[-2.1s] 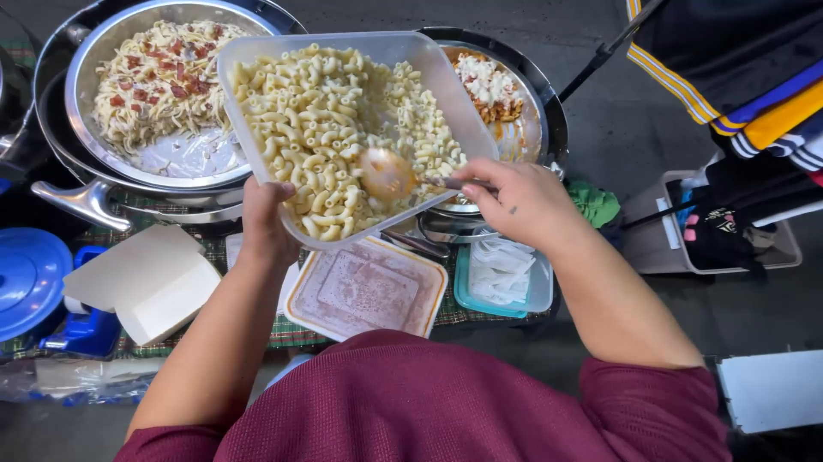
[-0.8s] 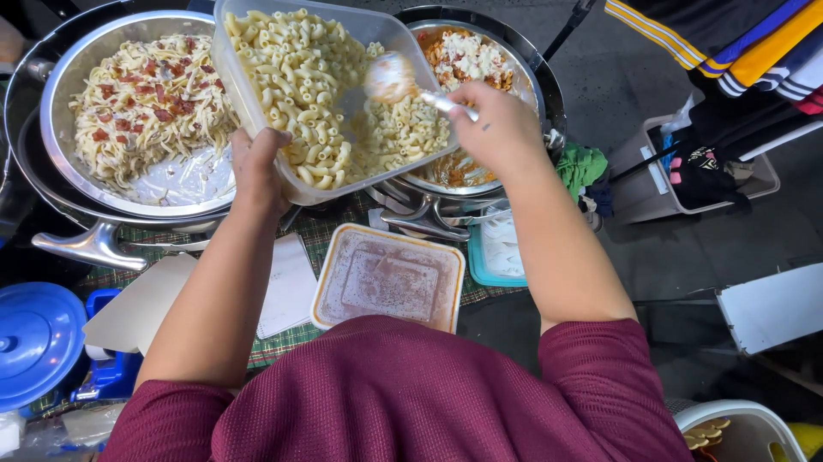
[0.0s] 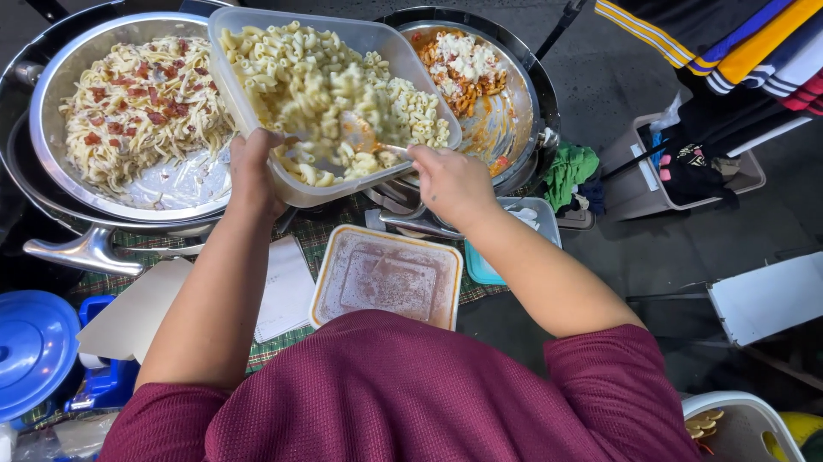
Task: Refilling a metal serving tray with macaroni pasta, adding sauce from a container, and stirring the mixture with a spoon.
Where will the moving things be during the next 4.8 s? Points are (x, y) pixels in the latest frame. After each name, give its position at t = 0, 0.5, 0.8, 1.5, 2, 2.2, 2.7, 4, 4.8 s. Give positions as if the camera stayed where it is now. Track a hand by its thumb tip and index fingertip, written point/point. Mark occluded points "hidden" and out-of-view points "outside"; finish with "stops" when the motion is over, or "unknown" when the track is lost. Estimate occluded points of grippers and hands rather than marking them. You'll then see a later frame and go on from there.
clear plastic macaroni tub: (332, 103) (343, 101) (339, 101) (335, 103) (343, 89) (342, 89) (335, 90) (322, 87) (318, 90)
metal serving spoon: (381, 144) (403, 136) (400, 144) (381, 147) (440, 132) (465, 122) (425, 140) (455, 116) (473, 117)
left hand: (279, 130)/(264, 130) (293, 127)/(274, 130) (303, 115)/(280, 120) (290, 117)/(272, 125) (311, 104)/(283, 101) (307, 104)/(280, 101) (295, 105)/(272, 103) (269, 102)/(252, 100) (255, 96)/(242, 98)
right hand: (418, 165)/(410, 156) (445, 159)/(437, 148) (437, 156)/(428, 146) (417, 154)/(409, 147) (466, 148)/(461, 141) (492, 141)/(489, 133) (458, 159)/(446, 147) (487, 137)/(481, 130) (498, 136)/(492, 132)

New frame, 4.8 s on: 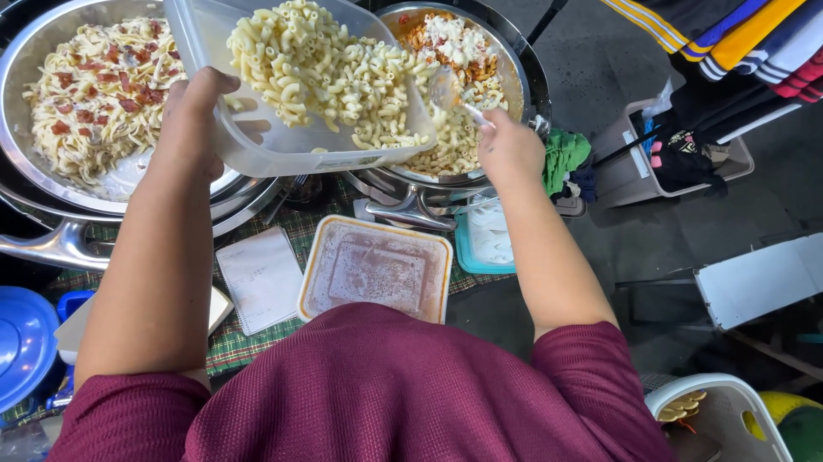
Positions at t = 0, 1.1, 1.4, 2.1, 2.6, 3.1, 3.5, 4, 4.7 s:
clear plastic macaroni tub: (298, 77) (293, 74) (302, 74) (299, 73) (301, 73) (310, 69) (308, 65) (320, 61) (360, 64)
metal serving spoon: (463, 104) (395, 113) (438, 101) (415, 89) (377, 115) (413, 123) (463, 94) (418, 125) (462, 40)
left hand: (229, 83)/(217, 85) (226, 82)/(217, 82) (233, 81)/(229, 78) (241, 83)/(228, 84) (248, 76)/(231, 80) (246, 51)/(229, 50) (247, 45)/(224, 40) (280, 26)/outside (347, 29)/(323, 5)
right hand: (488, 125)/(483, 120) (425, 139)/(414, 136) (467, 115)/(459, 113) (441, 107)/(435, 106) (422, 139)/(407, 135) (450, 144)/(436, 130) (487, 115)/(483, 110) (447, 138)/(437, 134) (474, 55)/(471, 53)

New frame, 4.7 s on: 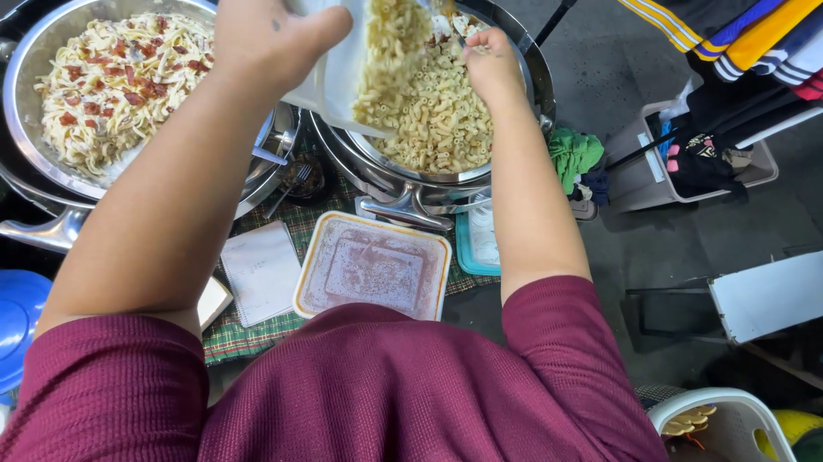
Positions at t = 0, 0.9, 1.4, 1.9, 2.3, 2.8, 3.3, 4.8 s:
clear plastic macaroni tub: (350, 58) (406, 49) (393, 61) (363, 69) (408, 68) (298, 114) (183, 285) outside
metal serving spoon: (458, 36) (462, 72) (476, 97) (470, 90) (465, 101) (459, 121) (474, 122) hidden
left hand: (334, 22)/outside (382, 117)/(352, 23) (367, 122)/(337, 24) (355, 117)/(313, 20) (360, 140)/(328, 41) (244, 106)/(173, 72) (48, 425)/(39, 369) (290, 436)/(315, 410)
right hand: (471, 51)/(467, 49) (471, 84)/(467, 79) (496, 115)/(490, 113) (489, 109)/(485, 110) (488, 116)/(481, 116) (466, 124)/(460, 124) (490, 131)/(489, 128) outside

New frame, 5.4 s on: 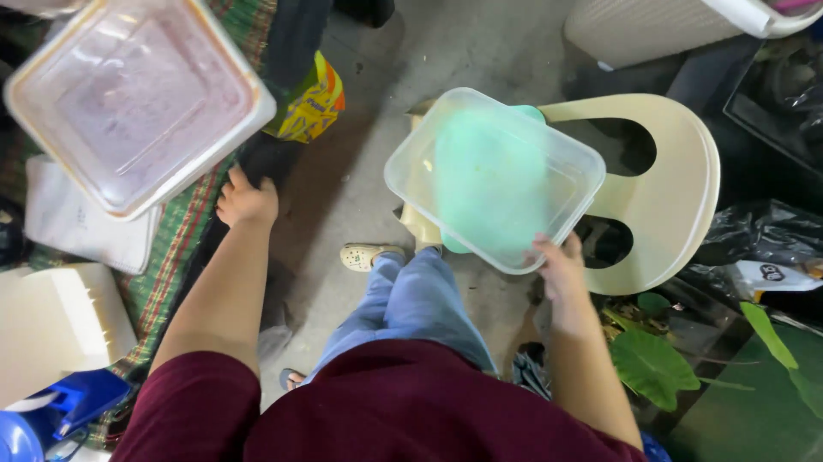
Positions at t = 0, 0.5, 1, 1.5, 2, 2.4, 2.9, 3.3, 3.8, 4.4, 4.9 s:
clear plastic macaroni tub: (495, 180) (348, 139) (290, 63) hidden hidden hidden hidden hidden hidden hidden hidden
clear rectangular sauce tub lid: (135, 100) (135, 100) (135, 100) (135, 100) (135, 100) (135, 100) (146, 101) (136, 91) (103, 97) (110, 104) (90, 94)
left hand: (267, 178)/(235, 170) (258, 191)/(216, 168) (241, 198)/(214, 191) (286, 205)/(260, 175) (335, 205)/(331, 186) (222, 236)/(207, 219) (120, 190)/(125, 210) (117, 186)/(129, 199) (93, 195)/(101, 208) (77, 207)/(82, 229) outside/(18, 189)
right hand: (532, 241)/(561, 228) (386, 191)/(421, 164) (264, 99)/(312, 84) (324, 190)/(333, 184) (443, 225)/(480, 182) (433, 246)/(466, 192) (244, 105)/(274, 86) (236, 92)/(263, 68) (215, 106)/(238, 84) (236, 87)/(257, 63) (237, 84)/(256, 83)

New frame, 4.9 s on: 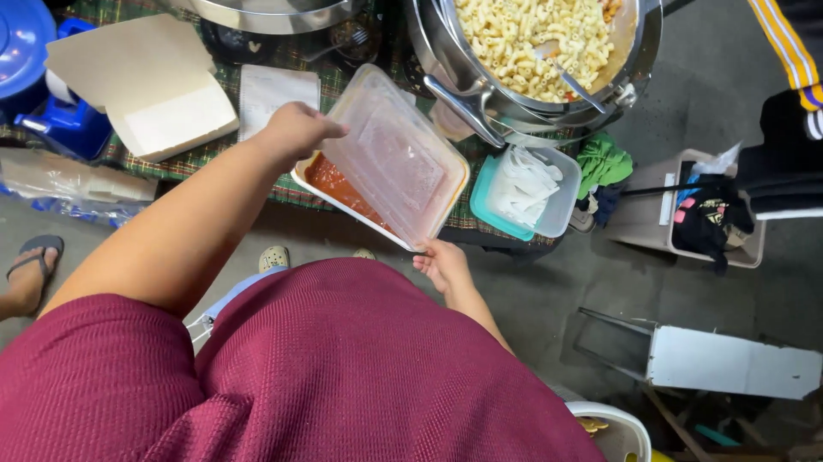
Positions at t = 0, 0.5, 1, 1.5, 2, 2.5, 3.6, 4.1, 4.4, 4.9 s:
clear rectangular sauce tub lid: (392, 157) (425, 158) (310, 106) (148, 139) (90, 201) (154, 163) (281, 147) (390, 283) outside outside
sauce-stained clear plastic cup: hidden hidden hidden hidden (399, 182) (429, 169) (363, 179) (382, 406) outside outside
left hand: (340, 133)/(322, 126) (391, 180)/(370, 163) (105, 87)/(162, 127) outside outside outside (206, 92)/(215, 49) (341, 209)/(377, 188) (351, 420)/(409, 395) outside
right hand: (423, 239)/(424, 244) (443, 246)/(445, 251) (384, 192)/(414, 169) (373, 143)/(368, 131) (406, 163)/(405, 160) (440, 193)/(440, 179) (391, 206)/(395, 195) (377, 440)/(383, 444) outside outside

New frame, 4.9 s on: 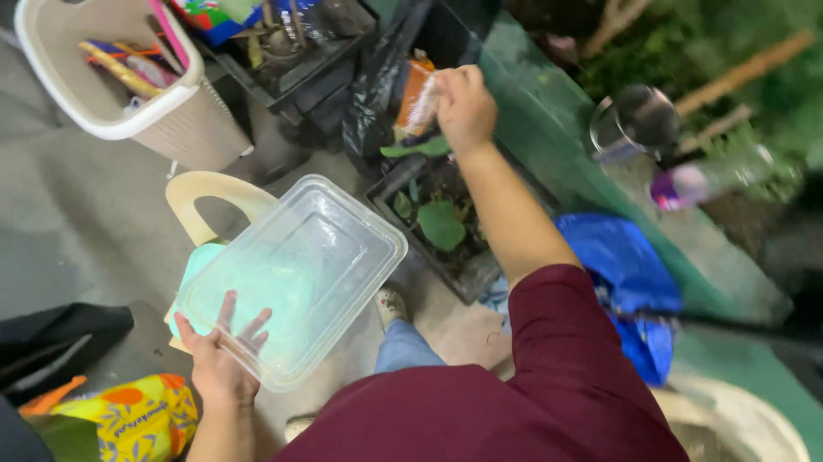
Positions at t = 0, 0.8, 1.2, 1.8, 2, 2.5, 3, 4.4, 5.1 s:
clear rectangular sauce tub lid: (291, 282) (214, 330) (225, 308) (225, 308) (225, 308) (225, 308) hidden hidden hidden
left hand: (211, 334)/(175, 322) (238, 377)/(234, 373) (289, 312)/(297, 308) outside outside outside outside outside outside
right hand: (446, 87)/(440, 78) (402, 124)/(401, 118) (385, 170)/(384, 165) (214, 291)/(212, 275) (250, 233)/(244, 187) (233, 222)/(221, 189) outside outside outside

